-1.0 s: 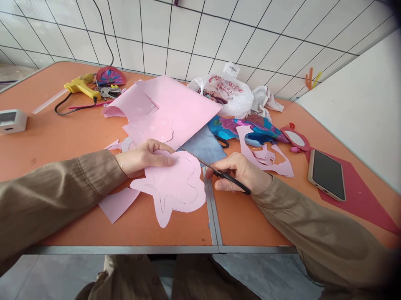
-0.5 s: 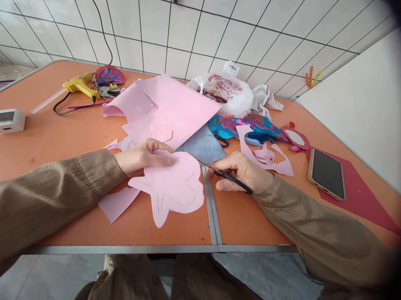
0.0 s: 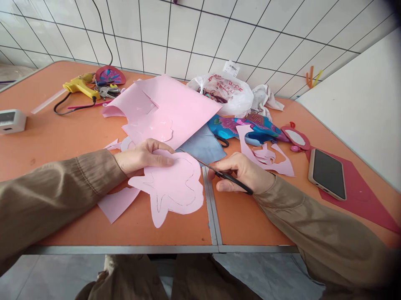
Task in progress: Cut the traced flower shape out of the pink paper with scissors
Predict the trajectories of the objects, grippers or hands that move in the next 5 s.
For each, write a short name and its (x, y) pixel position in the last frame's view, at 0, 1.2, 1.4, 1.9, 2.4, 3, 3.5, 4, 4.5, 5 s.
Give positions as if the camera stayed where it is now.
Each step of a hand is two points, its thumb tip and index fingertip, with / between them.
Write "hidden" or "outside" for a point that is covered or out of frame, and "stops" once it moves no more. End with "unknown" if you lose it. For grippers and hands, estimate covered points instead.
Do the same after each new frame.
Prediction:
pink paper flower cutout: (171, 185) (169, 186) (171, 183) (177, 156) (193, 125) (216, 88) (216, 143) (212, 148) (204, 154) (196, 117)
black-handled scissors: (219, 172) (221, 174) (220, 157) (221, 153) (278, 82) (321, 40) (292, 62) (257, 90) (237, 103) (210, 157)
left hand: (178, 164)/(174, 167) (180, 168)/(174, 168) (181, 164)/(176, 166) (177, 138)/(165, 147) (202, 95)/(179, 116) (213, 61)/(200, 91) (218, 111)/(203, 135) (222, 113)/(200, 136) (211, 112)/(198, 133) (189, 86)/(185, 99)
right hand: (212, 191)/(210, 183) (218, 195)/(218, 186) (207, 171)/(208, 166) (217, 165)/(224, 154) (270, 90)/(236, 97) (296, 40)/(268, 61) (289, 76)/(243, 93) (231, 123)/(231, 102) (232, 118)/(221, 120) (199, 165)/(208, 160)

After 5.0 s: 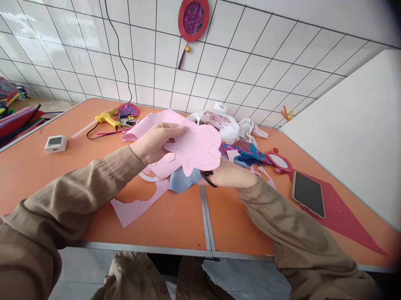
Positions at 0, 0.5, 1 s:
pink paper flower cutout: (194, 148) (177, 112) (172, 131)
black-handled scissors: (206, 175) (195, 186) (191, 190)
left hand: (189, 128)/(187, 137) (162, 102)/(161, 107) (168, 124)/(168, 121)
right hand: (197, 181)/(205, 178) (206, 189)/(195, 186) (203, 193)/(192, 190)

